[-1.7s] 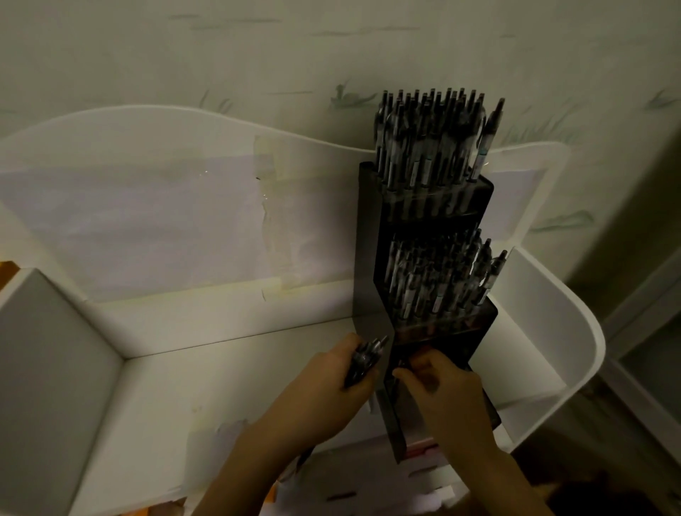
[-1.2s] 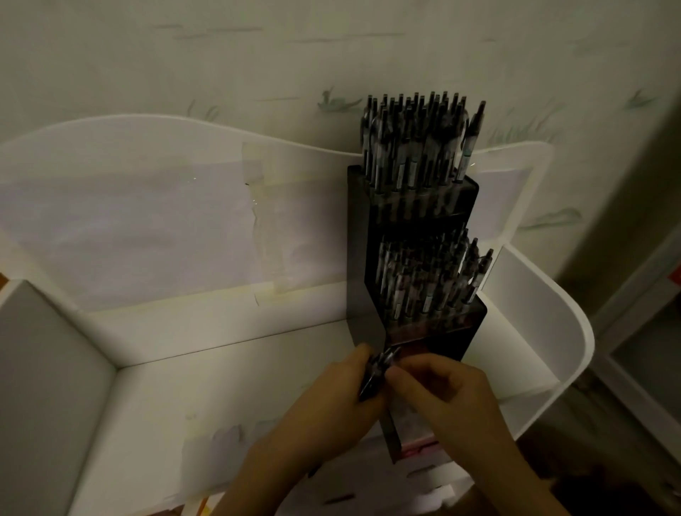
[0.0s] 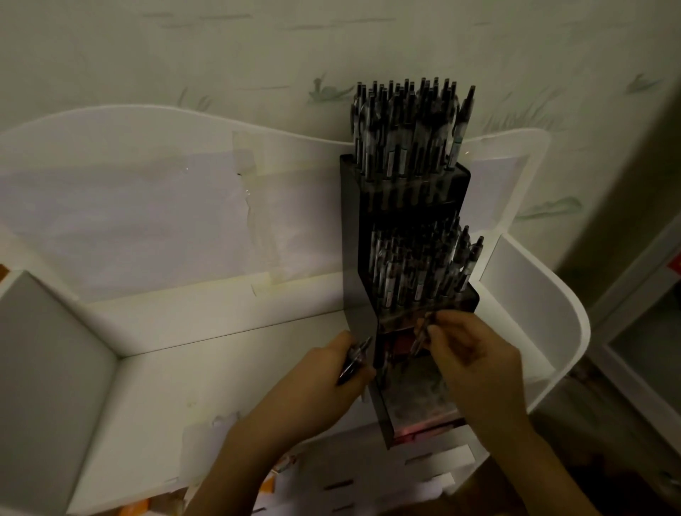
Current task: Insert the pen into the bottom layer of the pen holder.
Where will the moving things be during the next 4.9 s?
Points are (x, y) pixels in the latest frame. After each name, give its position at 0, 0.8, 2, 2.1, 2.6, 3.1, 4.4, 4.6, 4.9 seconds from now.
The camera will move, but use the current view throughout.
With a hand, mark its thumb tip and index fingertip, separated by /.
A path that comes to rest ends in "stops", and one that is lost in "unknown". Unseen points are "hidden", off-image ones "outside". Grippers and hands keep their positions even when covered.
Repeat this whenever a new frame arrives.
bunch of black pens: (352, 363) (356, 369) (364, 348) (363, 349) (362, 348) (378, 352) (377, 351) (374, 349) (375, 346)
black gel pen: (419, 338) (398, 367) hidden hidden hidden hidden hidden hidden hidden
black gel pen: hidden hidden (432, 339) (423, 344) (409, 363) (408, 368) hidden hidden hidden
left hand: (375, 363)/(365, 359) (380, 371)/(372, 365) (384, 344)/(374, 351) (383, 343)/(376, 350) (381, 341)/(372, 349) (391, 350)/(386, 355) (393, 348)/(383, 343) stops
right hand: (430, 334)/(430, 315) (405, 360)/(407, 346) (439, 332)/(437, 315) (433, 334)/(432, 317) (414, 351)/(414, 337) (418, 358)/(424, 344) (451, 331)/(451, 316) (442, 337)/(441, 324) (457, 328)/(458, 318)

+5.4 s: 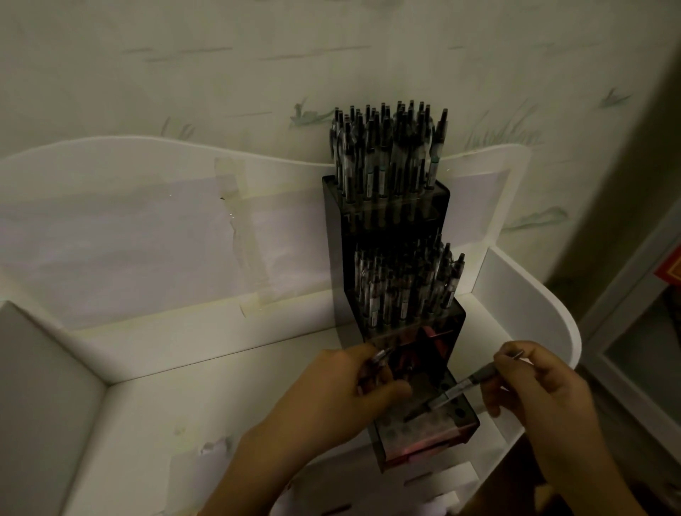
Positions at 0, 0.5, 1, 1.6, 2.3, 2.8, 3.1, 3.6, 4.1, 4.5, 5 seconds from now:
bunch of black pens: (372, 367) (371, 372) (382, 373) (352, 371) (348, 379) (355, 381) (355, 384) (357, 386) (358, 386) (370, 382) hidden
black gel pen: (463, 386) (452, 379) (425, 399) (442, 362) (432, 385) (430, 377) (432, 376) (419, 374) (418, 379) (410, 383) hidden
left hand: (410, 383)/(390, 379) (401, 386)/(391, 388) (414, 379)/(405, 392) (377, 372)/(380, 377) (370, 377)/(365, 389) (376, 379)/(370, 390) (378, 383)/(371, 394) (379, 384)/(374, 394) (380, 384)/(375, 394) (370, 389)/(380, 394) (402, 394)/(402, 395)
right hand: (500, 358)/(489, 365) (501, 376)/(489, 376) (438, 431)/(424, 419) (431, 381)/(430, 368) (415, 387)/(420, 366) (425, 381)/(420, 372) (427, 377)/(424, 368) (420, 365)/(421, 360) (416, 372)/(417, 367) (420, 382)/(420, 362) (421, 373)/(414, 370)

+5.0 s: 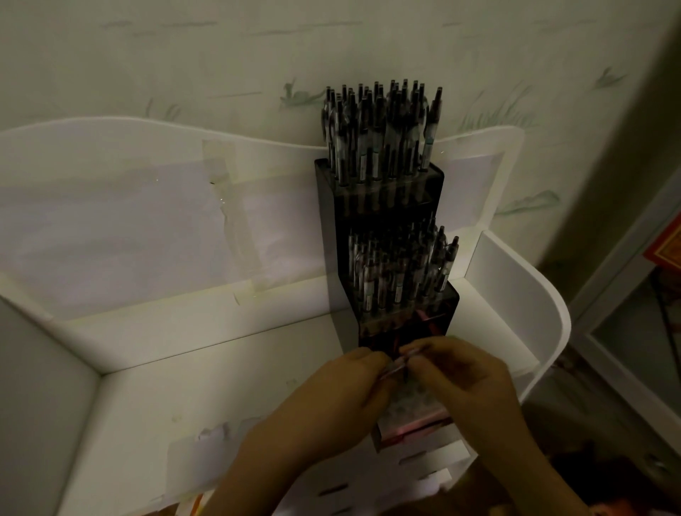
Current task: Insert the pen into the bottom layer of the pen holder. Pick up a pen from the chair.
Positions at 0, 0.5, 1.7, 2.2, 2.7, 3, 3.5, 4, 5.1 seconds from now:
black gel pen: (397, 365) (439, 339) hidden hidden hidden hidden hidden hidden hidden
left hand: (397, 376)/(397, 377) (370, 355)/(362, 313) (269, 393)/(251, 347) unknown
right hand: (416, 355)/(409, 352) (448, 326)/(447, 312) (285, 400)/(283, 365) outside unknown

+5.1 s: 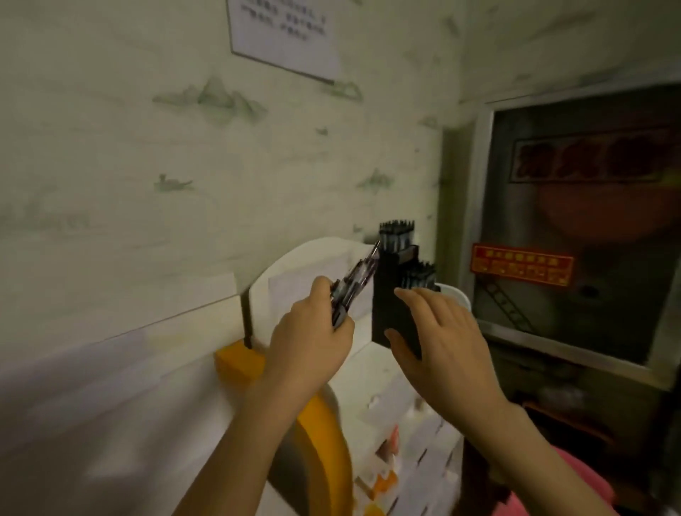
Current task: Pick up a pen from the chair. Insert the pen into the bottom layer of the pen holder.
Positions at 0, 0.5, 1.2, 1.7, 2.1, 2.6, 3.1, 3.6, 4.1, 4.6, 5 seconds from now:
bunch of black pens: (352, 285) (511, 244) (461, 259) (448, 277) (443, 277) (429, 281) (426, 282) (426, 286) (425, 294) (419, 299) (420, 301)
black gel pen: hidden hidden hidden (459, 265) (461, 258) (450, 293) (445, 313) hidden hidden hidden hidden
black gel pen: hidden hidden hidden hidden hidden hidden hidden hidden (442, 279) (447, 301) (439, 316)
left hand: (350, 306)/(339, 294) (513, 259)/(506, 252) (465, 268)/(463, 265) (457, 282)/(451, 279) (453, 280)/(449, 277) (440, 284)/(435, 282) (435, 287)/(433, 283) (436, 290)/(432, 286) (437, 296)/(431, 292) (429, 301)/(427, 299) (430, 302)/(426, 302)
right hand: (387, 333)/(399, 290) (541, 291)/(548, 262) (480, 275)/(479, 259) (465, 258)/(460, 256) (464, 248)/(460, 248) (450, 290)/(451, 292) (443, 308)/(443, 310) (445, 288)/(444, 285) (443, 270)/(437, 272) (443, 299)/(437, 293) (435, 314)/(428, 308)

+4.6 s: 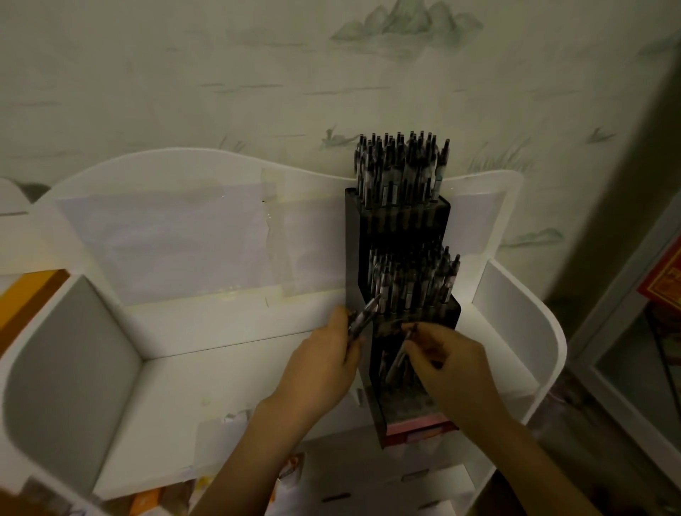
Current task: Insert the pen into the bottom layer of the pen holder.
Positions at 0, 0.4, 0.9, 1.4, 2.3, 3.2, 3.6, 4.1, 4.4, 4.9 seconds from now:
bunch of black pens: (362, 318) (362, 322) (365, 325) (372, 337) (359, 344) (377, 348) (366, 333) (365, 334) (368, 339) hidden
black gel pen: (399, 356) (387, 368) (384, 376) stops
black gel pen: hidden hidden hidden (392, 326) (402, 366) hidden hidden hidden hidden hidden
black gel pen: hidden hidden hidden hidden hidden (393, 346) (433, 348) (416, 365) (411, 374) hidden
left hand: (362, 336)/(357, 329) (364, 339)/(356, 333) (367, 341)/(359, 335) (379, 350)/(369, 340) (363, 351)/(356, 355) (392, 356)/(386, 341) (364, 345)/(370, 338) (358, 346)/(371, 329) (363, 346)/(377, 325) (390, 358)/(395, 348)
right hand: (406, 344)/(401, 326) (390, 358)/(388, 339) (384, 357)/(395, 330) (416, 306)/(408, 304) (403, 361)/(402, 348) (405, 339)/(401, 332) (444, 335)/(437, 314) (420, 357)/(413, 339) (416, 367)/(417, 348) (395, 348)/(394, 338)

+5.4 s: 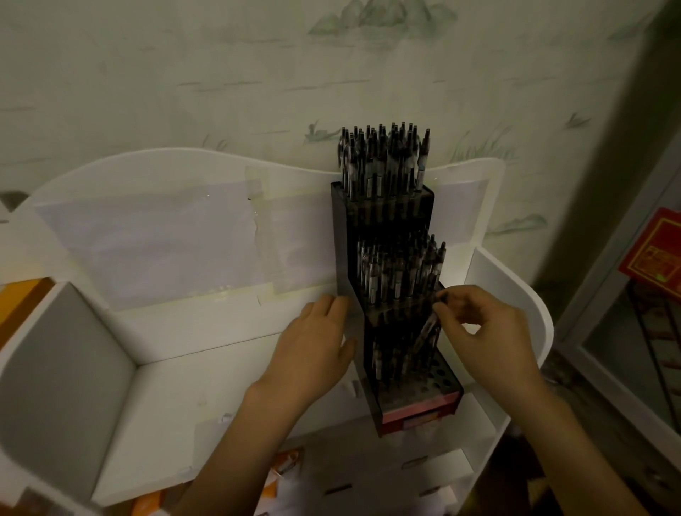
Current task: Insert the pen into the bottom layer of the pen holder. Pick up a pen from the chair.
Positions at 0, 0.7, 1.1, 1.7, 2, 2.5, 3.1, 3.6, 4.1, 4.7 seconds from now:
black gel pen: (425, 331) (411, 356) hidden hidden hidden hidden hidden hidden hidden hidden
left hand: (360, 329)/(356, 294) (369, 339)/(361, 299) (379, 345)/(373, 309) (263, 403)/(248, 354) outside unknown
right hand: (436, 306)/(436, 297) (417, 348)/(415, 333) (409, 348)/(414, 311) (280, 390)/(279, 343) outside unknown

